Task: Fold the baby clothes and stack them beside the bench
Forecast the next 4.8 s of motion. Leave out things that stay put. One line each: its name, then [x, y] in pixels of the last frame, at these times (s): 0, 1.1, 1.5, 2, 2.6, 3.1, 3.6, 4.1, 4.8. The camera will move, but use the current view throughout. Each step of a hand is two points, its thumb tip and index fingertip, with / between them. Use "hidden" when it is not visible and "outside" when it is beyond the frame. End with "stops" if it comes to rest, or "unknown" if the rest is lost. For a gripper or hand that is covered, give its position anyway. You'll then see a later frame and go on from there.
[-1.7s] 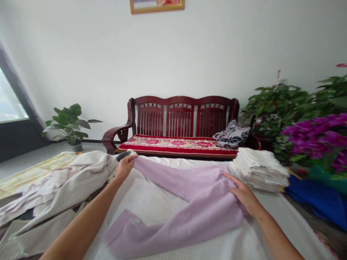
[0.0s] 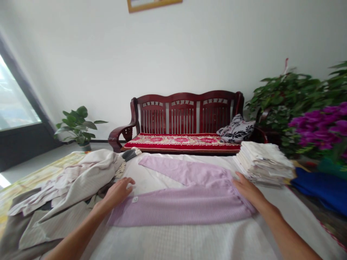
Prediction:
left hand: [130, 187]/[133, 184] [198, 173]/[198, 168] [162, 163]/[161, 157] [144, 160]/[142, 157] [144, 160]/[144, 156] [190, 214]/[191, 193] [161, 216]/[163, 196] [158, 215]/[161, 196] [169, 193]/[172, 186]
right hand: [231, 179]/[232, 172] [208, 183]/[208, 174] [208, 183]/[208, 174] [208, 182]/[208, 173] [215, 181]/[216, 173] [215, 180]/[216, 172] [215, 180]/[216, 172] [219, 180]/[217, 174] [233, 185]/[237, 185]

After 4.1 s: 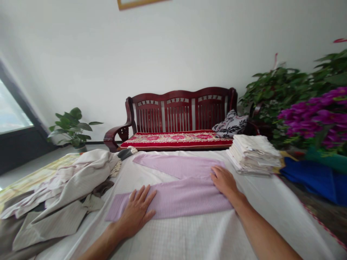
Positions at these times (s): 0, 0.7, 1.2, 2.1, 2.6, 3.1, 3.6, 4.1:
lilac ribbed baby pants: [182, 183] [183, 184] [187, 183] stops
left hand: [154, 210]/[157, 191] [164, 187]/[167, 181] [183, 175]/[180, 182] [182, 177]/[181, 174] [200, 208]/[207, 196] [202, 214]/[205, 194] [203, 214]/[202, 190] [203, 215]/[206, 195]
right hand: [212, 173]/[211, 168] [225, 176]/[229, 177] [227, 174]/[229, 169] [227, 179]/[231, 175] [213, 185]/[210, 175] [217, 186]/[210, 178] [218, 210]/[216, 210] [219, 202]/[214, 203]

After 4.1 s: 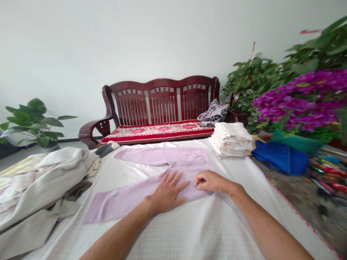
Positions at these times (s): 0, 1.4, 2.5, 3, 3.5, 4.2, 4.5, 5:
lilac ribbed baby pants: [172, 170] [172, 170] [169, 173] [166, 173] [169, 173] stops
left hand: [187, 201]/[190, 182] [197, 183]/[196, 168] [182, 204]/[180, 182] [142, 184]/[147, 175] [115, 187]/[118, 178] [122, 152]/[122, 150] [122, 154]/[121, 152] [111, 157]/[110, 155]
right hand: [201, 187]/[198, 188] [190, 152]/[188, 148] [179, 163]/[178, 156] [181, 162]/[181, 156] [181, 163]/[180, 156] [200, 149]/[195, 148] [200, 150]/[198, 150] [206, 150]/[202, 150]

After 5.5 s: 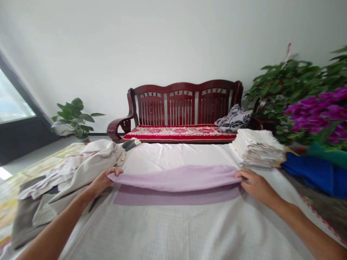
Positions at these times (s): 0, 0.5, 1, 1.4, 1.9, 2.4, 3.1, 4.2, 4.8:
lilac ribbed baby pants: [182, 182] [182, 185] [184, 185] [183, 153] [184, 168] [184, 168] [181, 169] [179, 169] [182, 170]
left hand: [119, 177]/[116, 177] [111, 191]/[116, 193] [117, 198]/[127, 198] [128, 150]/[130, 149] [130, 172]/[137, 171] [162, 177]/[167, 173] [146, 171]/[146, 164] [130, 165]/[129, 162] [151, 170]/[151, 161]
right hand: [244, 182]/[237, 180] [247, 191]/[238, 190] [245, 187]/[233, 185] [240, 154]/[232, 152] [238, 179]/[229, 176] [217, 181]/[212, 183] [201, 181]/[196, 171] [182, 159]/[181, 156] [198, 170]/[199, 161]

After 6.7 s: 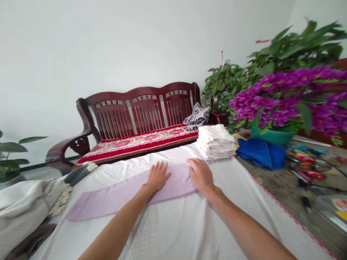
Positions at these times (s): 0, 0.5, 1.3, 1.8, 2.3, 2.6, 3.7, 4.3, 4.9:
left hand: [170, 173]/[168, 164] [202, 177]/[199, 166] [192, 163]/[196, 161] [193, 180]/[196, 177] [201, 185]/[199, 175] [203, 191]/[202, 177] [119, 195]/[118, 184] [80, 208]/[75, 211] [112, 201]/[111, 192]

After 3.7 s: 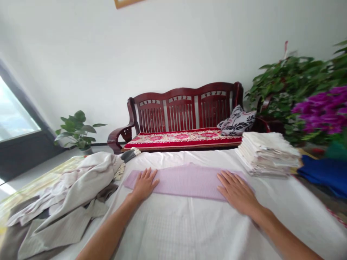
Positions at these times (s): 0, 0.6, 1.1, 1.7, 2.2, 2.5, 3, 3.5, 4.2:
lilac ribbed baby pants: [187, 181] [185, 181] [193, 182] [194, 182] [192, 181] [192, 181] [189, 180] [189, 179] [186, 178]
left hand: [157, 180]/[157, 170] [131, 180]/[127, 182] [155, 183]/[155, 175] [154, 178]/[156, 174] [147, 173]/[150, 168] [147, 172]/[147, 168] [127, 177]/[130, 175] [137, 178]/[140, 174] [134, 179]/[139, 174]
right hand: [219, 187]/[217, 175] [215, 183]/[211, 175] [153, 175]/[153, 174] [158, 178]/[158, 173] [148, 169]/[152, 165] [147, 169]/[145, 165] [167, 186]/[164, 177] [169, 192]/[164, 184] [186, 188]/[184, 191]

